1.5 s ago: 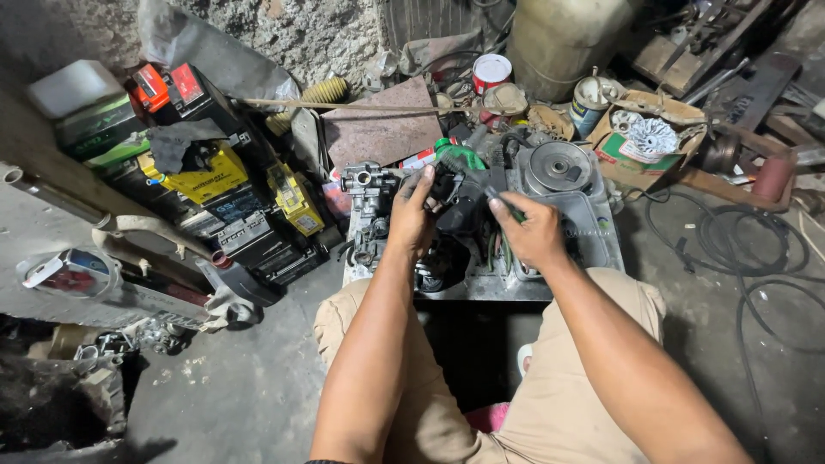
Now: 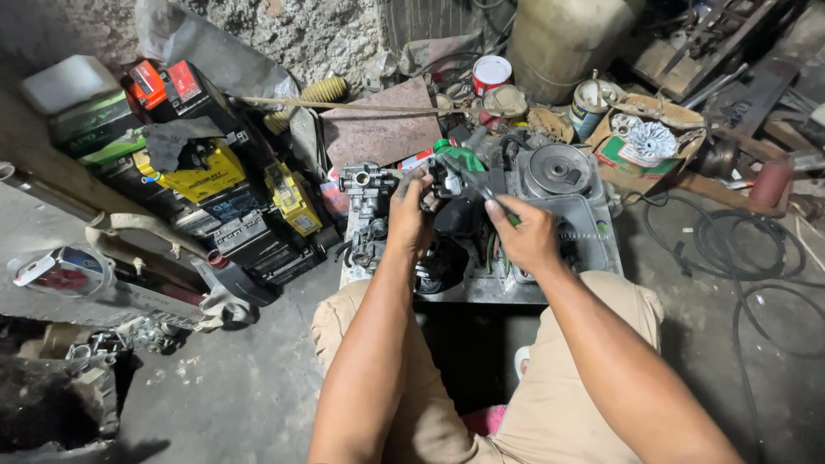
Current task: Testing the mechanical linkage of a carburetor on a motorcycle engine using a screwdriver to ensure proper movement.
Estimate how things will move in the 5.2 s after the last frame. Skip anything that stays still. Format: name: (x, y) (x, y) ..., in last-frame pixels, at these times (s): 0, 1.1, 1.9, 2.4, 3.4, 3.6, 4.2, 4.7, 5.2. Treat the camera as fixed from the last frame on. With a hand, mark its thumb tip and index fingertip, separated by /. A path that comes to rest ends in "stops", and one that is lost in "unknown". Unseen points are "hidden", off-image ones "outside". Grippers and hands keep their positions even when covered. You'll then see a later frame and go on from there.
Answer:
small metal carburetor float bowl: (445, 179) (433, 172) (436, 176) (419, 176) (455, 195) (465, 211) (478, 225) (481, 228) (489, 224)
green-handled brush: (483, 192) (485, 194) (491, 192) (471, 226) hidden hidden hidden (448, 217) (448, 217)
left hand: (427, 177)/(425, 168) (419, 183)/(414, 169) (426, 184)/(420, 167) (430, 176)/(412, 169) (468, 211)/(445, 175) (466, 235)/(454, 191) (471, 250)/(460, 194) (464, 269)/(445, 224) (451, 246)/(454, 234)
right hand: (489, 205)/(490, 202) (494, 210)/(494, 206) (497, 206)/(497, 203) (479, 238)/(483, 230) (479, 226)/(487, 180) (473, 239)/(473, 180) (479, 249)/(481, 207) (482, 251)/(486, 211) (478, 247)/(492, 211)

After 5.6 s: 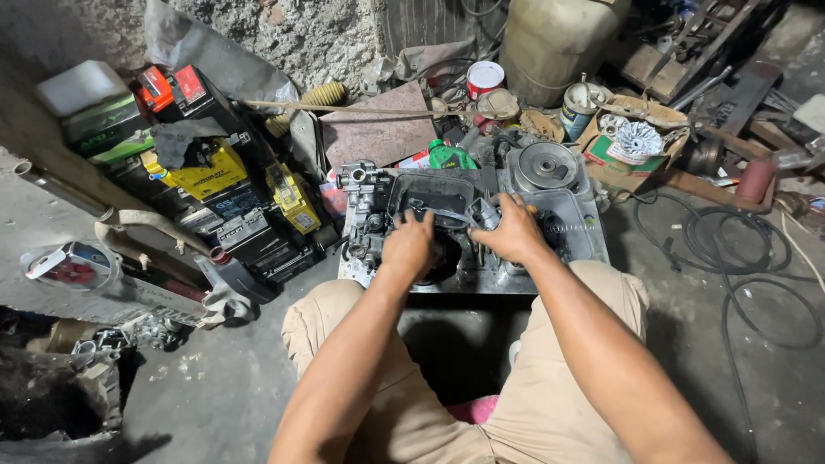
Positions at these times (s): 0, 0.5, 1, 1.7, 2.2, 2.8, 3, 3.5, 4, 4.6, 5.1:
small metal carburetor float bowl: (485, 214) (464, 237) hidden hidden hidden hidden hidden hidden hidden hidden hidden
metal carburetor body: (425, 245) (394, 201) (423, 197) (429, 195) (438, 195) (475, 198) (478, 195) (487, 200) (484, 204) (478, 195) (474, 207)
left hand: (423, 242)/(428, 217) (409, 194)/(378, 180) (424, 189)/(395, 177) (426, 185)/(400, 179) (432, 187)/(406, 178) (461, 206)/(445, 179) (460, 199)/(443, 173) (504, 258)/(468, 167) (498, 238)/(465, 182) (510, 234)/(464, 190) (466, 191)/(457, 199)
right hand: (474, 233)/(493, 205) (462, 258)/(474, 226) (470, 276)/(479, 248) (471, 272)/(479, 250) (478, 208)/(485, 184) (459, 230)/(491, 173) (460, 225)/(495, 171) (515, 167)/(484, 196) (517, 163)/(475, 192) (493, 190)/(491, 205) (485, 188)/(483, 204)

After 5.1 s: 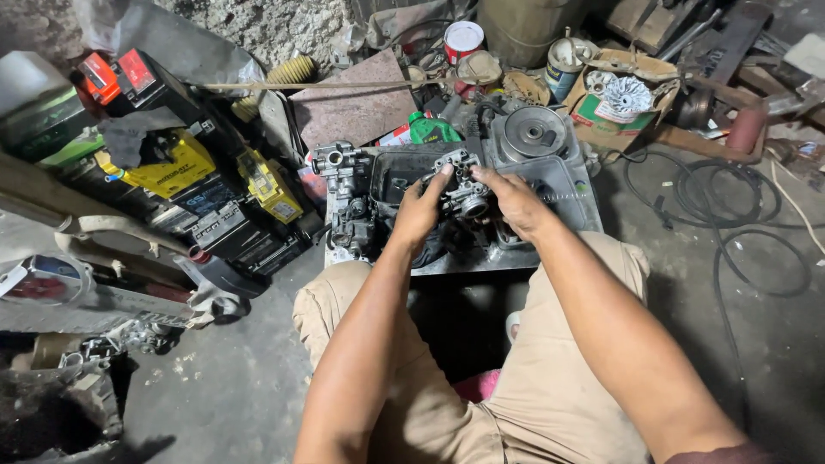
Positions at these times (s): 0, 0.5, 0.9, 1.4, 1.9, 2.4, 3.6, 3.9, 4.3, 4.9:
metal carburetor body: (460, 186) (477, 163) (496, 163) (510, 163) (507, 162) (498, 161) (469, 182) stops
left hand: (451, 167)/(441, 176) (459, 145)/(456, 159) (475, 148)/(467, 161) (494, 142)/(477, 159) (487, 144)/(477, 161) (476, 140)/(458, 158) (439, 150)/(465, 161) (438, 150)/(466, 158) (432, 148)/(460, 155) (434, 145)/(460, 153)
right hand: (470, 162)/(469, 180) (553, 135)/(534, 165) (556, 153)/(551, 161) (540, 181)/(539, 167) (544, 190)/(538, 168) (540, 172)/(548, 160) (496, 159)/(502, 181) (498, 154)/(502, 174) (518, 175)/(520, 169) (522, 181)/(519, 187)

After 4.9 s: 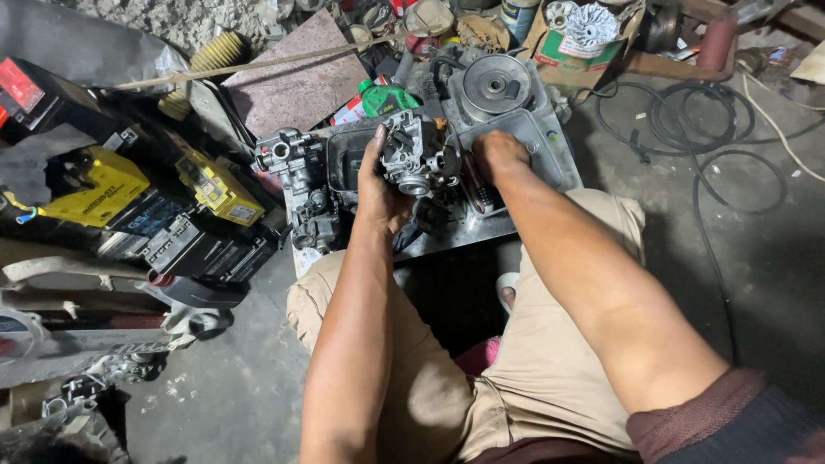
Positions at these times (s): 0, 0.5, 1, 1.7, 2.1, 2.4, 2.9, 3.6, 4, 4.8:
metal carburetor body: (415, 155) (417, 153) (418, 156) (414, 151) (408, 147) (409, 149) (408, 157) (408, 172) (410, 176) (393, 170)
orange carburetor float: (440, 125) (440, 125) (440, 125) (440, 125) (440, 125) (440, 125) hidden hidden hidden (417, 135)
left hand: (375, 124)/(407, 126) (372, 125)/(408, 126) (376, 123)/(409, 125) (373, 124)/(406, 127) (365, 125)/(399, 126) (365, 127)/(399, 127) (370, 123)/(400, 127) (379, 139)/(398, 148) (383, 144)/(401, 155) (365, 147)/(373, 167)
right hand: (485, 138)/(484, 145) (504, 150)/(500, 154) (508, 155)/(502, 154) (498, 146)/(489, 149) (481, 138)/(487, 143) (472, 122)/(473, 135) (439, 109)/(442, 116) (423, 133)/(431, 133) (424, 135)/(432, 133) (434, 109)/(445, 109)

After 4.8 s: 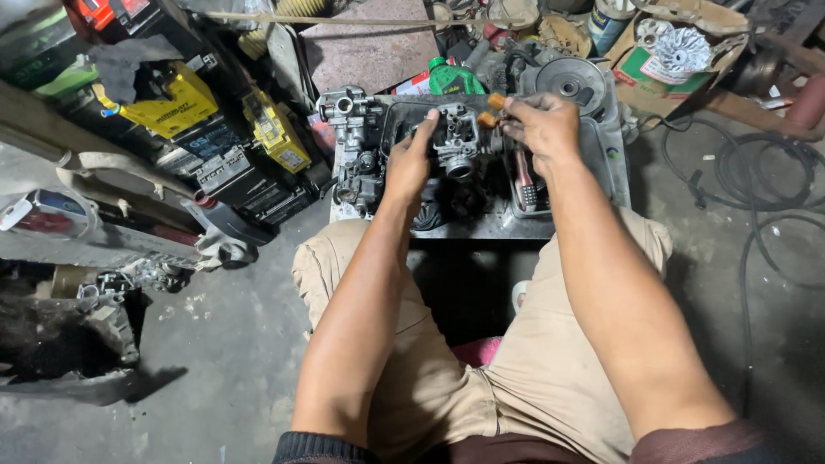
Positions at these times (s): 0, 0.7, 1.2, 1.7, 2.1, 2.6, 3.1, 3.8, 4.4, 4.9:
metal carburetor body: (458, 142) (431, 186) (430, 180) (418, 184) (421, 184) (415, 190) (420, 184) (423, 187) (429, 186) (436, 177)
orange carburetor float: (494, 111) (491, 111) (490, 113) (485, 118) stops
left hand: (442, 112)/(437, 137) (449, 156)/(422, 178) (421, 157)/(399, 165) (411, 162)/(410, 161) (414, 170)/(414, 168) (400, 166)/(394, 159) (408, 168)/(396, 161) (405, 165)/(404, 163) (418, 217)/(420, 157) (436, 203)/(435, 139)
right hand: (509, 97)/(518, 100) (512, 95)/(525, 100) (510, 99)/(519, 104) (504, 104)/(515, 107) (506, 103)/(517, 106) (500, 105)/(509, 109) stops

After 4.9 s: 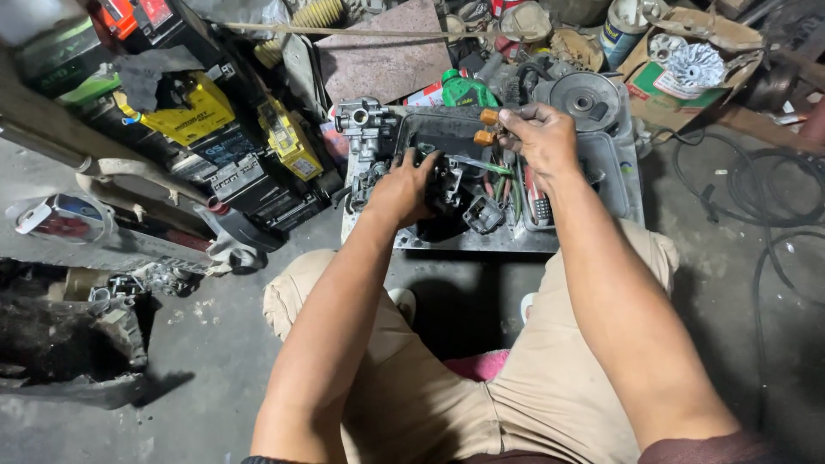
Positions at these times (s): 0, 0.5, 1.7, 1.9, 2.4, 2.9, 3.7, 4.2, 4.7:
orange carburetor float: (487, 128) (483, 133) (458, 140) (452, 139) (449, 131) (453, 119) (454, 141) (460, 149) (459, 146)
left hand: (442, 211)/(443, 148) (454, 176)/(428, 122) (480, 157)/(452, 121) (475, 150)/(441, 122) (469, 141)/(437, 112) (442, 127)/(440, 117) (462, 145)/(446, 133) (461, 150)/(452, 139) (458, 143)/(449, 138)
right hand: (502, 117)/(511, 119) (495, 120)/(505, 122) (494, 115)/(498, 116) (487, 123)/(488, 120) (492, 126)/(490, 121) (492, 130)/(490, 121) (495, 130)/(491, 125) (484, 137)/(482, 132) (482, 137)/(481, 133)

